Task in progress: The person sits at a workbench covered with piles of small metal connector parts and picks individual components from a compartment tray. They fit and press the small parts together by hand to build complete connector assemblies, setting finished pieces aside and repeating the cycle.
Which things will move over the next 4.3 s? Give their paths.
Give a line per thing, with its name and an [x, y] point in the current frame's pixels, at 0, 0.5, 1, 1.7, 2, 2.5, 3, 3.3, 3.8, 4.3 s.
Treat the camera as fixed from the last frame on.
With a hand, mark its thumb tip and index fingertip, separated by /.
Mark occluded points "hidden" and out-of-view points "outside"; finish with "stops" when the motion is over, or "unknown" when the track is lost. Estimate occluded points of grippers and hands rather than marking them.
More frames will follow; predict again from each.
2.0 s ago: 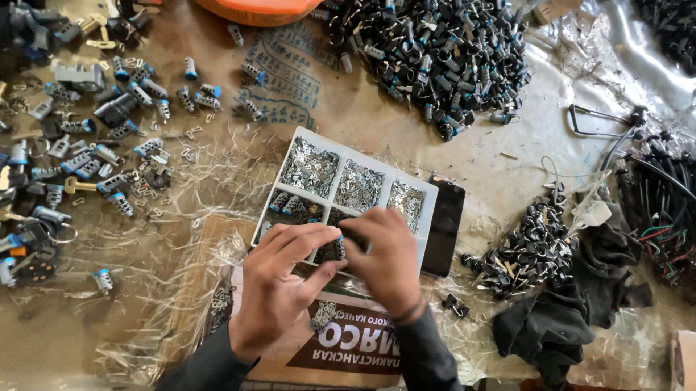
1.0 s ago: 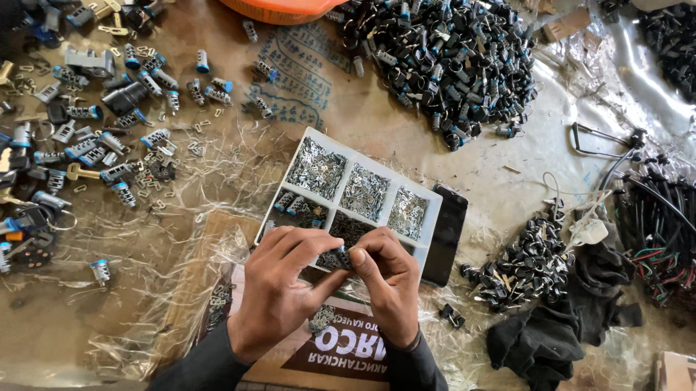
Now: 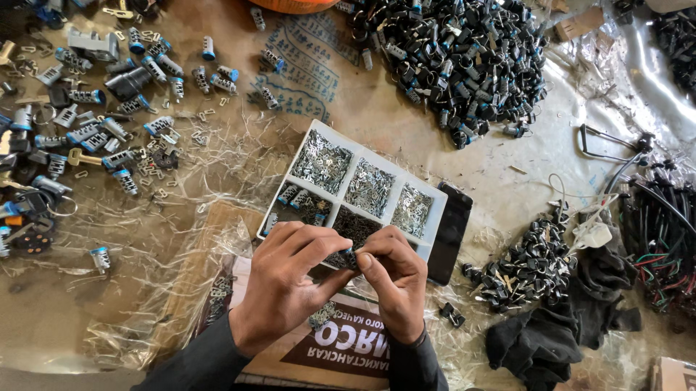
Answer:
grey lock cylinder with blue cap: [349, 258] [349, 257] [350, 258] [351, 255] [349, 256] [357, 262] [342, 243] [346, 247] [349, 251] [351, 253]
left hand: [348, 271]/[343, 242] [350, 272]/[342, 243] [350, 273]/[342, 245] [346, 270]/[347, 240] [342, 268]/[350, 241] [341, 274]/[357, 242] [342, 261]/[343, 222] [346, 263]/[346, 227] [346, 266]/[348, 233] [345, 268]/[352, 236]
right hand: [362, 258]/[361, 259] [368, 249]/[367, 258] [364, 252]/[362, 259] [367, 258]/[364, 252] [358, 266]/[359, 255] [360, 259]/[365, 247] [362, 235]/[368, 228] [365, 237]/[371, 234] [359, 249]/[361, 243] [360, 250]/[362, 248]

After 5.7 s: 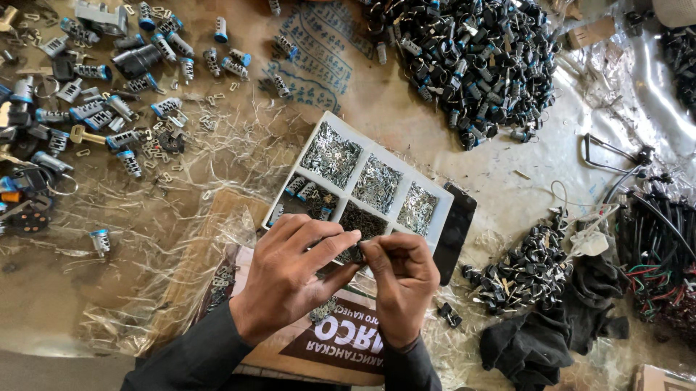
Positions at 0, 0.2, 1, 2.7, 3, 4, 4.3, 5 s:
grey lock cylinder with blue cap: [356, 252] [355, 252] [355, 252] [343, 271] [339, 324] outside outside [312, 390]
left hand: [351, 265]/[356, 233] [351, 266]/[355, 233] [350, 266]/[356, 234] [343, 286]/[340, 249] [340, 344]/[337, 301] outside/[339, 383] outside/[341, 387] outside/[316, 369]

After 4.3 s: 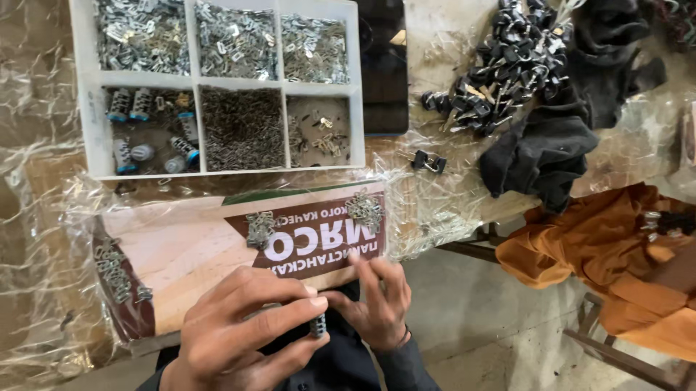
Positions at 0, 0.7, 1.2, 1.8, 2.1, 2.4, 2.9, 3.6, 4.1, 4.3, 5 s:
grey lock cylinder with blue cap: [319, 321] [290, 315] [282, 317] [274, 313] [285, 318] [298, 321] [289, 302] [300, 312] [297, 309] [295, 308] [296, 302]
left hand: [315, 335]/[314, 300] [291, 335]/[280, 295] [286, 330]/[273, 295] [279, 331]/[264, 291] [286, 334]/[274, 298] [294, 342]/[288, 298] [296, 324]/[276, 281] [299, 330]/[290, 289] [295, 325]/[288, 286] stops
right hand: [329, 288]/[358, 257] [304, 306]/[315, 307] [304, 295]/[306, 276] [305, 300]/[314, 261] [311, 297]/[314, 251] [328, 319]/[334, 312] [344, 286]/[350, 282] [324, 303]/[327, 279] [325, 292]/[372, 237] [332, 294]/[342, 273] [334, 295]/[345, 291]

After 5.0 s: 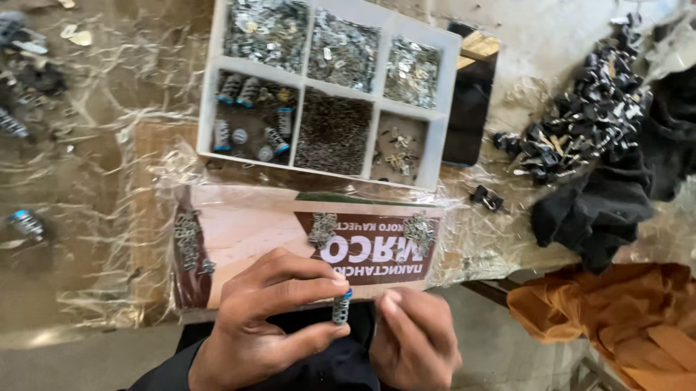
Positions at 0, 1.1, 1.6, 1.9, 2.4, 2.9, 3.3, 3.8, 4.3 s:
grey lock cylinder with blue cap: [341, 306] [355, 331] [348, 327] [352, 327] [341, 316] [307, 323] [173, 313] [297, 321] [304, 315]
left hand: [338, 331]/[339, 285] [342, 352]/[359, 312] [337, 344]/[349, 303] [344, 343]/[353, 304] [337, 336]/[339, 291] [302, 346]/[295, 303] [193, 328]/[148, 298] [293, 341]/[284, 297] [304, 333]/[294, 292]
right hand: [371, 306]/[385, 306] [371, 337]/[376, 311] [369, 311]/[394, 284] [386, 316]/[392, 312] [351, 314]/[370, 308] [314, 300]/[317, 283] [247, 304]/[244, 262] [325, 343]/[331, 330] [340, 318]/[353, 313]

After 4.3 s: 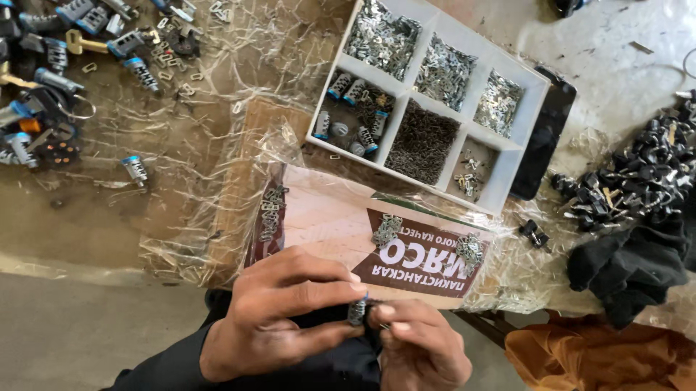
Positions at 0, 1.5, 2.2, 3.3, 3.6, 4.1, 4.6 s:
grey lock cylinder with blue cap: [357, 310] [352, 333] [367, 311] [379, 280] [386, 282] [360, 280] hidden
black-headed keys on a ring: [533, 234] [533, 234] [533, 234] [525, 242] [418, 291] [388, 281] hidden
left hand: [350, 327]/[356, 286] [349, 340]/[353, 307] [361, 326]/[367, 290] [354, 285]/[377, 269] [372, 288]/[390, 269] [354, 286]/[363, 265] [314, 253]/[303, 227]
right hand: [378, 321]/[396, 318] [351, 355]/[354, 346] [376, 330]/[388, 324] [523, 252]/[539, 245] [418, 300]/[428, 286] [383, 291]/[385, 273] [555, 213]/[561, 155]

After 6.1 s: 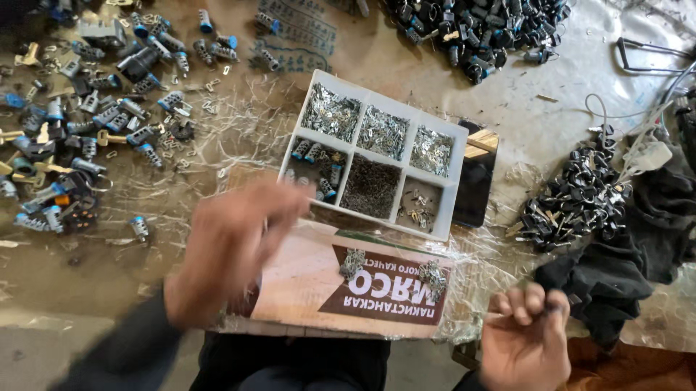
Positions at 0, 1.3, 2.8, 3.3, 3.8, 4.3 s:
grey lock cylinder with blue cap: [303, 181] hidden [371, 220] [361, 201] [357, 200] [363, 206]
black-headed keys on a ring: [547, 310] [479, 275] stops
left hand: [299, 210]/[310, 197] [366, 326]/[394, 293] [367, 242]/[367, 201] [359, 221]/[361, 184] [358, 221]/[356, 183] [365, 227]/[358, 187]
right hand: [544, 307]/[539, 301] [392, 312]/[394, 287] [386, 225]/[381, 229] [369, 199]/[374, 189] [380, 196]/[386, 193] [384, 211]/[380, 202]

